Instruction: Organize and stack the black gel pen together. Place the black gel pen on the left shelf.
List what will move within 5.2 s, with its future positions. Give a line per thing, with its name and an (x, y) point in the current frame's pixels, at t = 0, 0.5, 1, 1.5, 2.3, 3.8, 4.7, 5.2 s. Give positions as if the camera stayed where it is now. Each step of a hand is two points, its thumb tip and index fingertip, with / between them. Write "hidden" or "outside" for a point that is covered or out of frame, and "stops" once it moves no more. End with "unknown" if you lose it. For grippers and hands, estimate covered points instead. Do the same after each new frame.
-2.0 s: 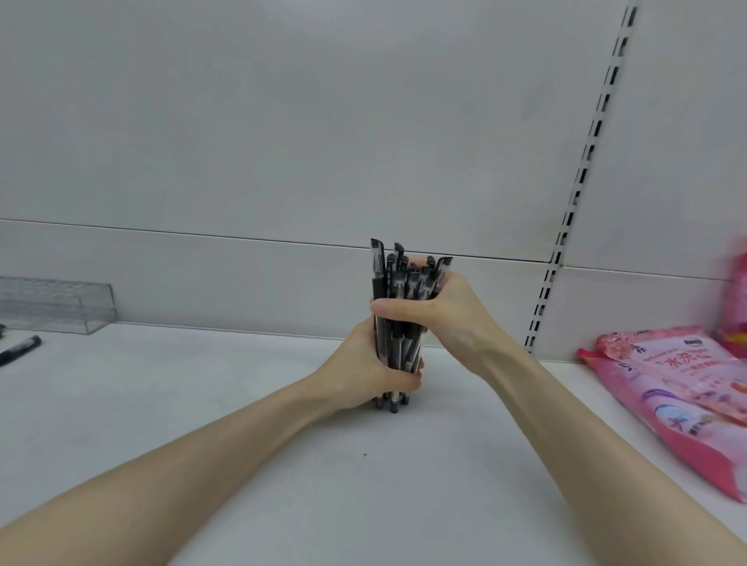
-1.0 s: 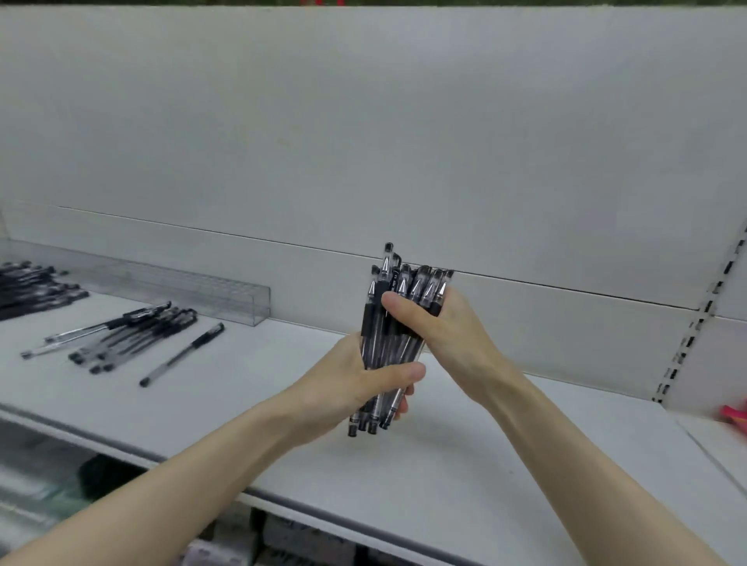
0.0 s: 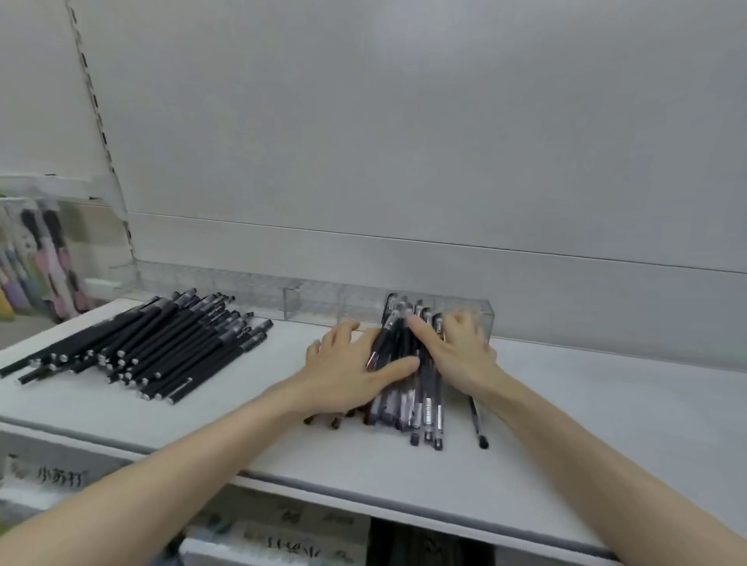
bundle of clear-barrel gel pens: (409, 371) (404, 390) (400, 389) (378, 373) stops
black gel pen: hidden hidden hidden hidden hidden (81, 245) (130, 234) (136, 243)
black gel pen: hidden hidden hidden hidden hidden (21, 266) (75, 242) (62, 237)
left hand: (415, 355)/(390, 325) (394, 361)/(378, 318) (380, 348)/(366, 355) (240, 238)/(238, 250) (84, 320)/(102, 299) (60, 241)/(59, 238) (89, 252)/(95, 254) (80, 249)/(84, 244)
right hand: (404, 313)/(428, 341) (397, 332)/(414, 325) (401, 331)/(418, 325) (291, 243)/(299, 243) (101, 296)/(133, 291) (65, 226)/(70, 220) (119, 206)/(118, 196) (121, 211)/(124, 201)

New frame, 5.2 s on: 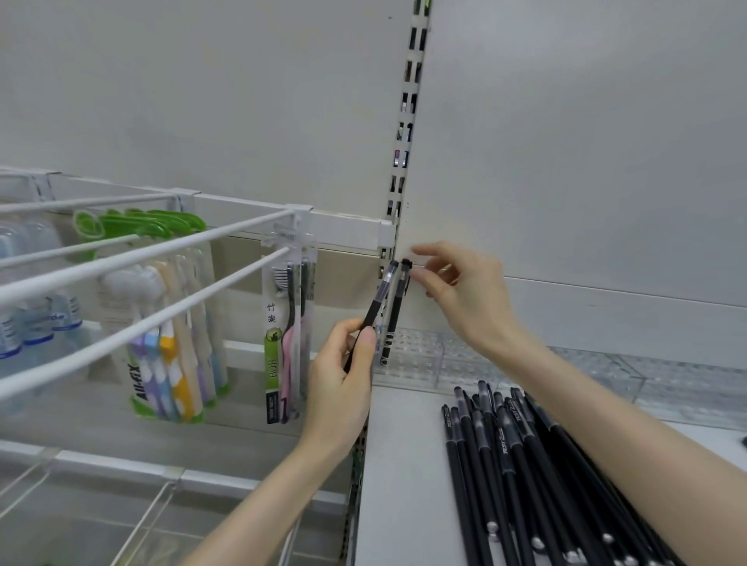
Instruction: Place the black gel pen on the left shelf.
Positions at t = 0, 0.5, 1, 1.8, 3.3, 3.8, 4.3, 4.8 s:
black gel pen: (370, 315) (418, 300) (425, 288) (418, 294) (413, 305) stops
black gel pen: hidden hidden hidden hidden hidden hidden (500, 428) (487, 325)
black gel pen: hidden hidden hidden hidden hidden hidden (497, 428) (474, 317)
black gel pen: hidden hidden hidden hidden hidden hidden (491, 426) (463, 312)
black gel pen: hidden hidden hidden hidden hidden hidden (484, 429) (452, 309)
left hand: (369, 327)/(384, 321) (401, 326)/(416, 329) (407, 346)/(385, 330) (409, 342)/(382, 339) (570, 465)/(491, 436) (526, 457)/(492, 464) (498, 443)/(502, 464) (464, 334)/(477, 330)
right hand: (411, 267)/(408, 250) (427, 277)/(434, 242) (429, 259)/(443, 233) (419, 270)/(429, 245) (575, 445)/(539, 402) (582, 443)/(546, 400) (595, 439)/(557, 398) (495, 286)/(493, 283)

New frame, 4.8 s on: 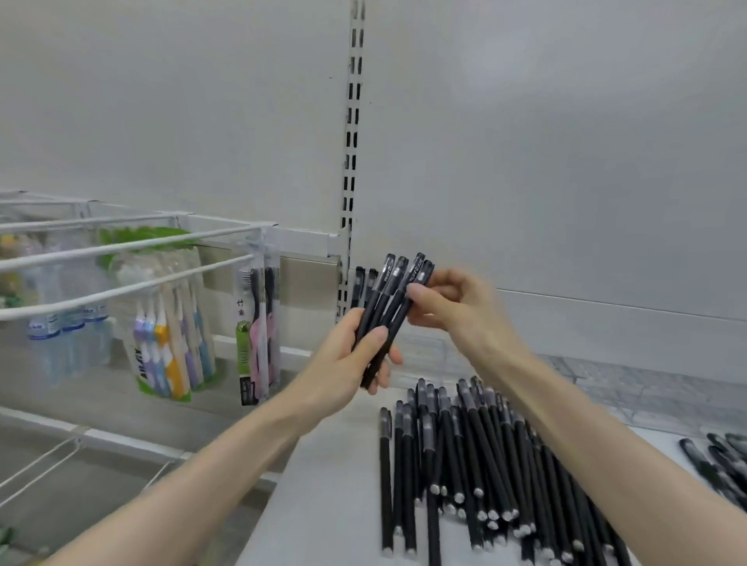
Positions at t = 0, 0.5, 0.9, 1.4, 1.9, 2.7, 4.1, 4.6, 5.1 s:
black gel pen: (400, 317) (393, 284) (377, 304) (378, 310) stops
black gel pen: (391, 310) (348, 297) (348, 305) (359, 309) (390, 298) (400, 284) (391, 312) stops
black gel pen: (382, 306) (334, 298) (332, 303) (347, 308) (363, 311) (357, 309) (389, 306) (408, 288) (401, 309)
black gel pen: (372, 303) (326, 298) (323, 303) (337, 307) (352, 311) (346, 312) (362, 320) (351, 317) (360, 317)
left hand: (381, 324)/(394, 322) (338, 316)/(347, 327) (334, 316)/(340, 335) (348, 321)/(353, 337) (362, 330)/(367, 343) (352, 326)/(359, 344) (366, 333)/(368, 359) (354, 324)/(354, 353) (358, 328)/(368, 349)
right hand: (409, 285)/(411, 283) (398, 264)/(409, 239) (380, 282)/(381, 261) (381, 279)/(384, 266) (397, 278)/(400, 249) (403, 261)/(410, 237) (399, 289)/(397, 261) (424, 265)/(426, 243) (413, 286)/(407, 267)

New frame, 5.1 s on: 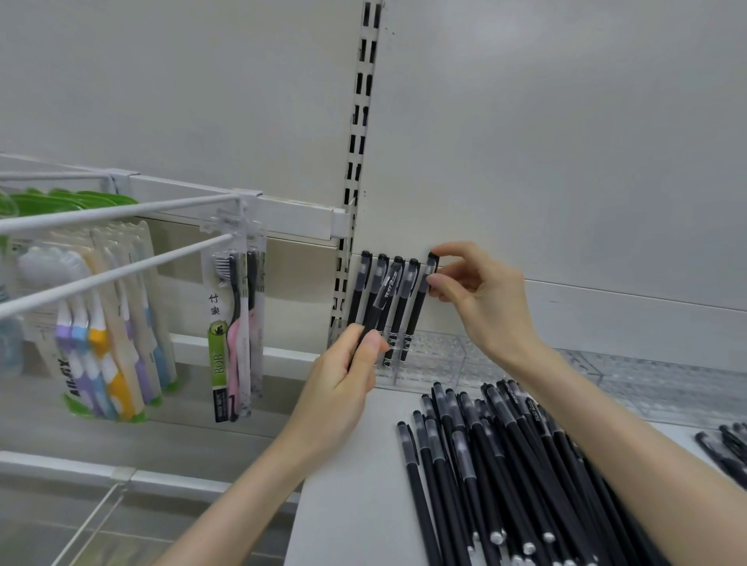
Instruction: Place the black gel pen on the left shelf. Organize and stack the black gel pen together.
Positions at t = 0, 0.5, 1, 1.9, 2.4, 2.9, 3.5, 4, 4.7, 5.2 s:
black gel pen: (375, 315) (397, 321) (461, 275) (435, 301) (433, 302) (431, 309) stops
black gel pen: hidden hidden hidden hidden hidden hidden hidden hidden (447, 471) (538, 433)
black gel pen: hidden hidden hidden hidden hidden hidden hidden hidden (445, 445) (517, 371)
left hand: (372, 329)/(383, 353) (398, 342)/(394, 365) (414, 369)/(416, 338) (418, 371)/(417, 345) (417, 372)/(415, 347) (414, 374)/(411, 349) (466, 404)/(443, 394) (516, 455)/(454, 438) (458, 449)/(466, 483) (526, 407)/(537, 408)
right hand: (431, 276)/(426, 253) (407, 302)/(411, 273) (476, 250)/(493, 216) (447, 275)/(446, 252) (447, 277)/(441, 254) (445, 287)/(441, 264) (487, 343)/(481, 344) (550, 456)/(516, 398) (556, 463)/(517, 401) (562, 368)/(555, 339)

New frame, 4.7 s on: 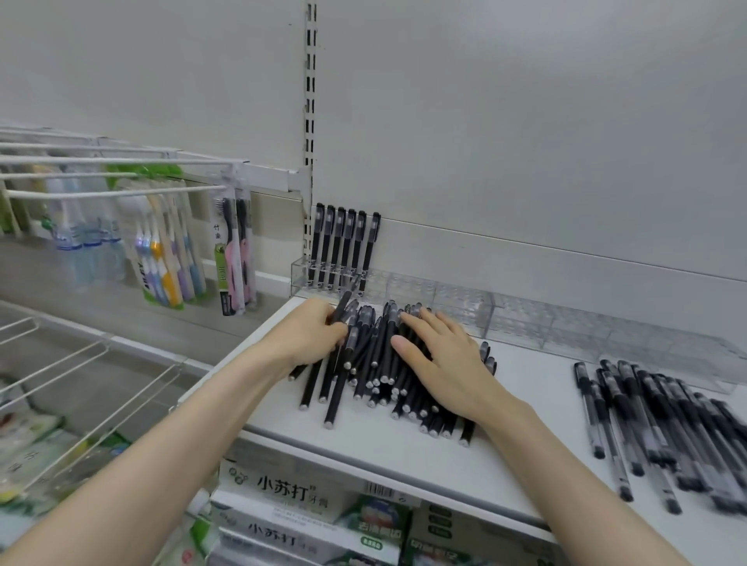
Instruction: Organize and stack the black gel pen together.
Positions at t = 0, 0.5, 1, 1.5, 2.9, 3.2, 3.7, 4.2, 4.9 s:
black gel pen: (327, 333) (357, 297) (393, 233) (382, 223) (371, 248) stops
black gel pen: (331, 320) (366, 268) (351, 220) (340, 223) (344, 228) (352, 232) (379, 238) (383, 233) (382, 249)
left hand: (343, 326)/(340, 343) (366, 289)/(383, 295) (351, 239)/(363, 242) (339, 241)/(344, 258) (340, 242)/(347, 258) (344, 248)/(356, 260) (358, 265)/(369, 270) (367, 281)/(382, 276) (367, 281)/(381, 279)
right hand: (395, 334)/(398, 306) (380, 260)/(389, 247) (408, 204)/(413, 184) (399, 200)/(405, 184) (387, 225)/(381, 212) (374, 216)/(380, 207) (391, 216)/(401, 193) (396, 217)/(397, 195) (396, 234)/(391, 213)

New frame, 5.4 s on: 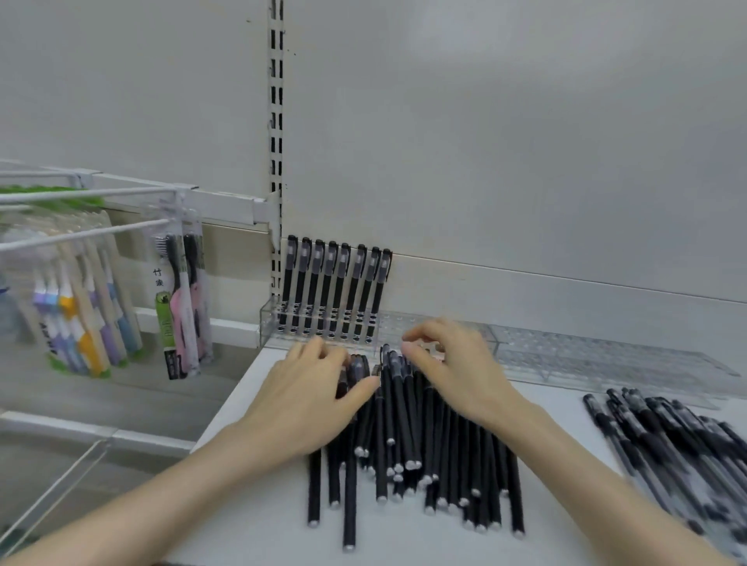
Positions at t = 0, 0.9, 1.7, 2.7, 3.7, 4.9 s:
black gel pen: hidden (304, 442) (371, 314) (387, 278) (379, 292) (379, 292)
black gel pen: hidden (294, 444) (360, 321) (339, 290) (378, 287) (402, 296)
black gel pen: hidden (286, 463) (342, 344) (330, 293) (351, 305) (354, 285)
left hand: (379, 371)/(355, 358) (341, 389)/(337, 401) (391, 287)/(398, 281) (348, 276)/(350, 277) (370, 296)/(372, 312) (360, 286)/(363, 306)
right hand: (400, 340)/(399, 339) (391, 383)/(387, 352) (400, 268)/(398, 274) (392, 250)/(401, 233) (387, 268)/(391, 243) (410, 274)/(406, 253)

